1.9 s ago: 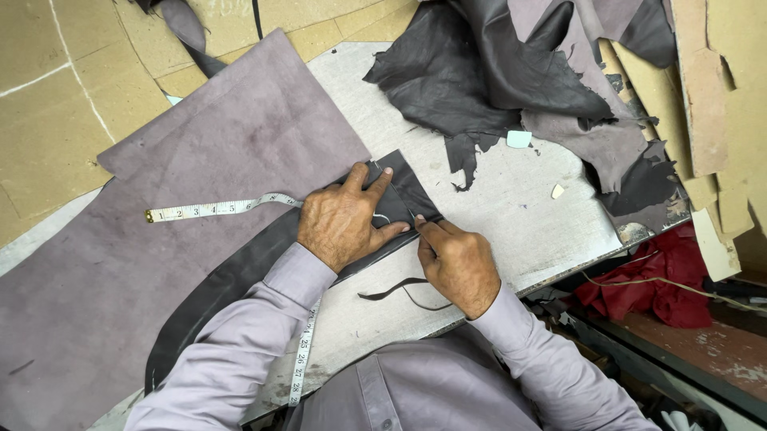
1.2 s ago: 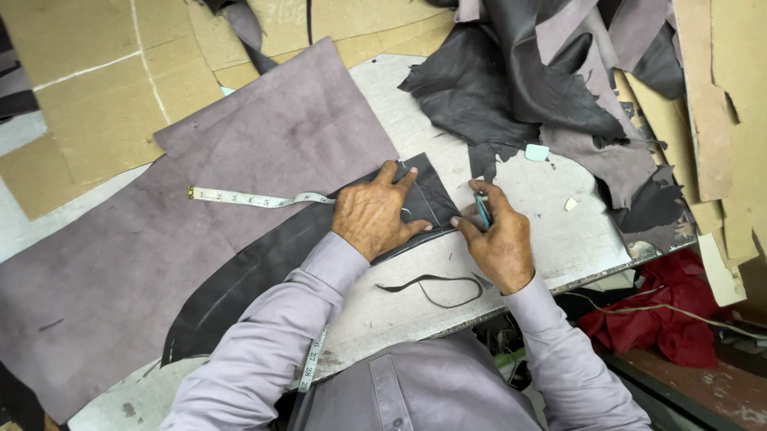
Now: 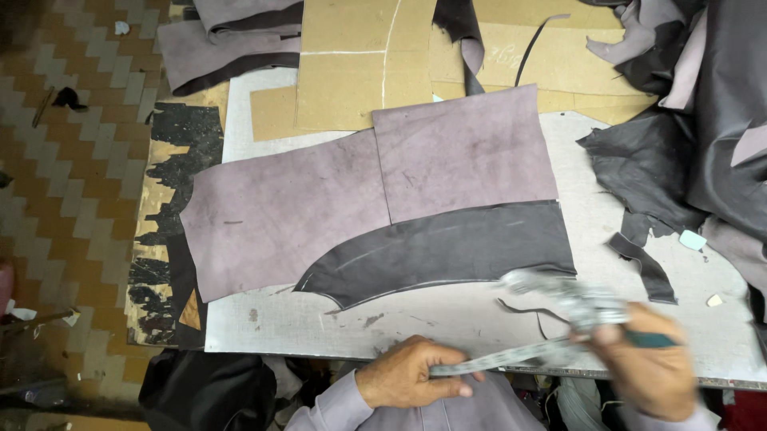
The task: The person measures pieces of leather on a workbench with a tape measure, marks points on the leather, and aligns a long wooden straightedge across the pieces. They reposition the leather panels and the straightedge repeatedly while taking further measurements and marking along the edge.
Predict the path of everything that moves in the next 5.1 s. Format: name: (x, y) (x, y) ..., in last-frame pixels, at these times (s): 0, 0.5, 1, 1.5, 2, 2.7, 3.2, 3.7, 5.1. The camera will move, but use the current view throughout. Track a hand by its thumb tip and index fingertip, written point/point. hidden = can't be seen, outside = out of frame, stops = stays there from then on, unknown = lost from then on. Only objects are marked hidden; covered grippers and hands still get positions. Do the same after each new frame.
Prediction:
white tape measure: (563, 323) (580, 264) (687, 351) (702, 171) (631, 167) stops
teal-handled knife: (647, 339) (624, 304) (686, 251) (747, 201) hidden hidden hidden hidden hidden
long grey-mauve leather panel: (222, 54) (222, 54) (222, 54) (222, 54) (222, 54) (209, 50) (217, 32) outside outside
folded black leather piece with mauve underside: (246, 14) (246, 14) (246, 14) (246, 14) (246, 14) (246, 14) outside outside outside
left hand: (473, 389)/(484, 363) (565, 299)/(575, 292) (567, 370)/(566, 353) (561, 395)/(572, 372) (290, 285)/(289, 261) (206, 65)/(175, 73) (190, 39)/(174, 35) (200, 41)/(189, 39) (241, 77)/(255, 42)
right hand: (608, 326)/(586, 316) (563, 319)/(584, 281) (730, 258)/(734, 252) (660, 219)/(666, 211) (594, 166)/(602, 151) (221, 55)/outside outside outside outside

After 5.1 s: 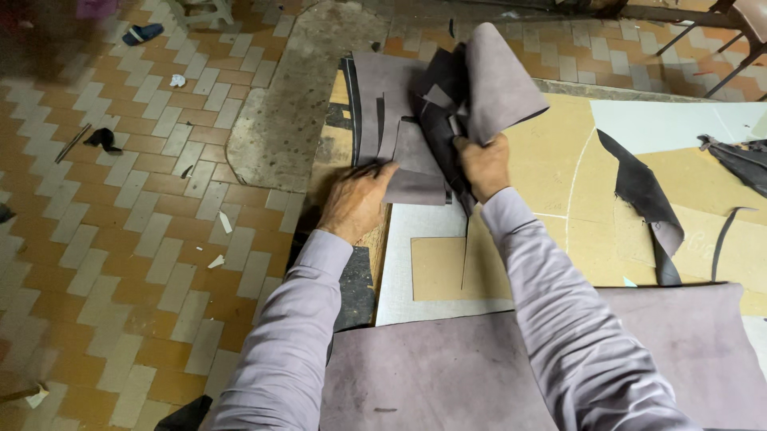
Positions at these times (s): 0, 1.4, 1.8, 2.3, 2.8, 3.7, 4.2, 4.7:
long grey-mauve leather panel: (497, 90) (365, 197) (497, 187) (621, 268) outside (591, 425) outside (548, 421)
folded black leather piece with mauve underside: (443, 96) (475, 139) (608, 144) (548, 239) hidden hidden hidden outside
left hand: (369, 199)/(391, 168) (277, 153)/(297, 127) (414, 152)/(396, 121) (541, 232)/(481, 191) (529, 339)/(552, 342) outside outside outside
right hand: (451, 128)/(467, 124) (437, 261)/(442, 207) (624, 173)/(652, 184) unknown

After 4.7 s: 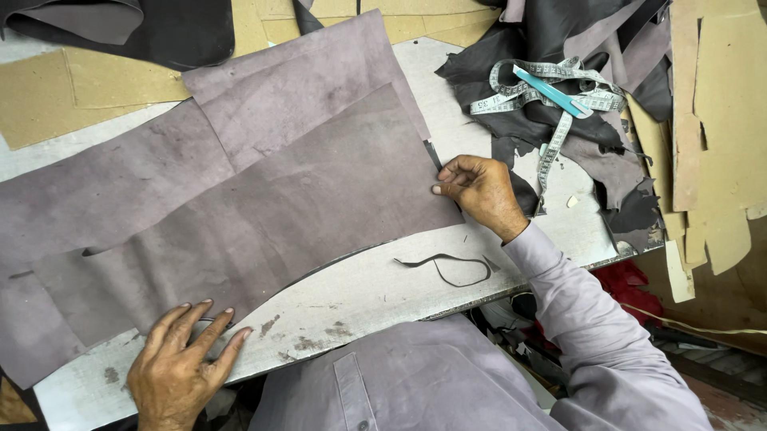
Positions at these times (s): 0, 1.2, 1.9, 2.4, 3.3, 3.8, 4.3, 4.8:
long grey-mauve leather panel: (258, 221) (260, 217) (310, 200) (310, 197) (272, 215) (269, 214) (258, 220) (268, 213)
left hand: (236, 332)/(223, 318) (226, 326)/(220, 321) (220, 333)/(191, 306) (221, 328)/(184, 306) (221, 325)/(206, 316) stops

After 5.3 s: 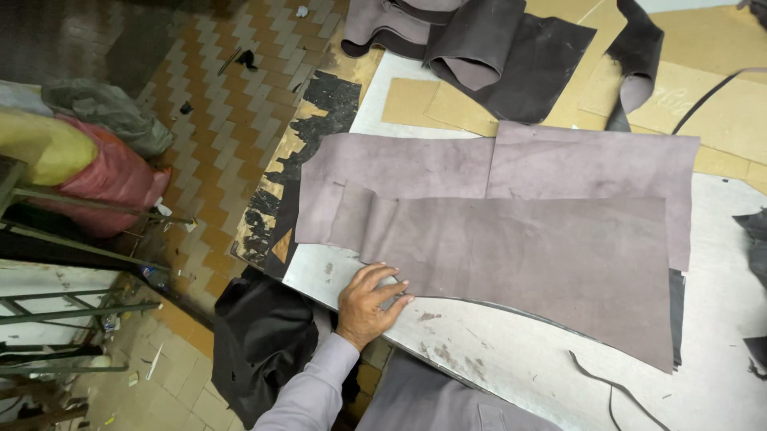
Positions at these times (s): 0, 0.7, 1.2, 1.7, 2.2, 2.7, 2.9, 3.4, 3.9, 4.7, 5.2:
white tape measure: outside outside outside outside outside outside outside outside outside (512, 295) (449, 178)
long grey-mauve leather panel: (515, 257) (486, 254) stops
right hand: (691, 287)/(697, 283) outside outside outside outside outside outside outside outside (515, 311)/(504, 284) (462, 180)/(461, 187)

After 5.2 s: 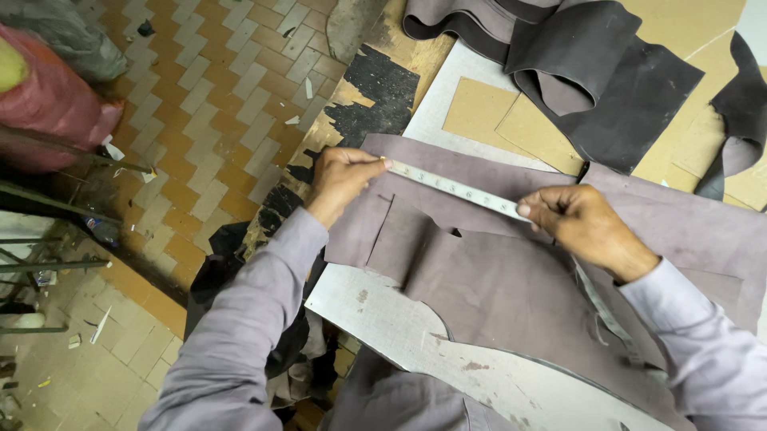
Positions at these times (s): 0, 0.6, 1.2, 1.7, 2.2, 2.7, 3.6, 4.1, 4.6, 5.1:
white tape measure: (509, 208) (483, 168) (477, 170) (477, 172) (520, 183) (630, 226) (630, 220) stops
left hand: (389, 168)/(386, 168) (392, 157)/(379, 142) (436, 228)/(400, 151) (433, 223)/(395, 150) (430, 220)/(398, 151) (416, 212)/(391, 153) (403, 194)/(380, 147) (407, 189)/(382, 143) stops
right hand: (526, 214)/(519, 219) (500, 168)/(499, 170) (492, 174)/(492, 172) (491, 177)/(493, 175) (548, 194)/(541, 188) outside (764, 262)/outside stops

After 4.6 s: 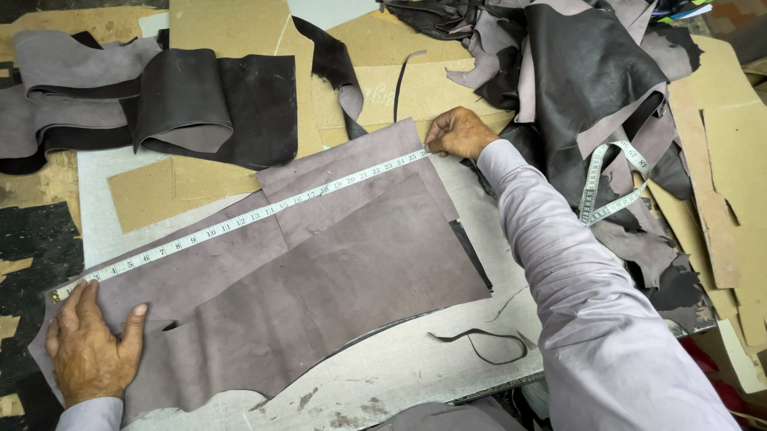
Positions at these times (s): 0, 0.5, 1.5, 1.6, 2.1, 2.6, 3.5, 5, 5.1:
left hand: (146, 303)/(85, 280) (144, 303)/(85, 284) (136, 299)/(85, 280) (130, 298)/(84, 278) (228, 261)/(197, 235) (421, 191)/(407, 163) (416, 191)/(398, 165) stops

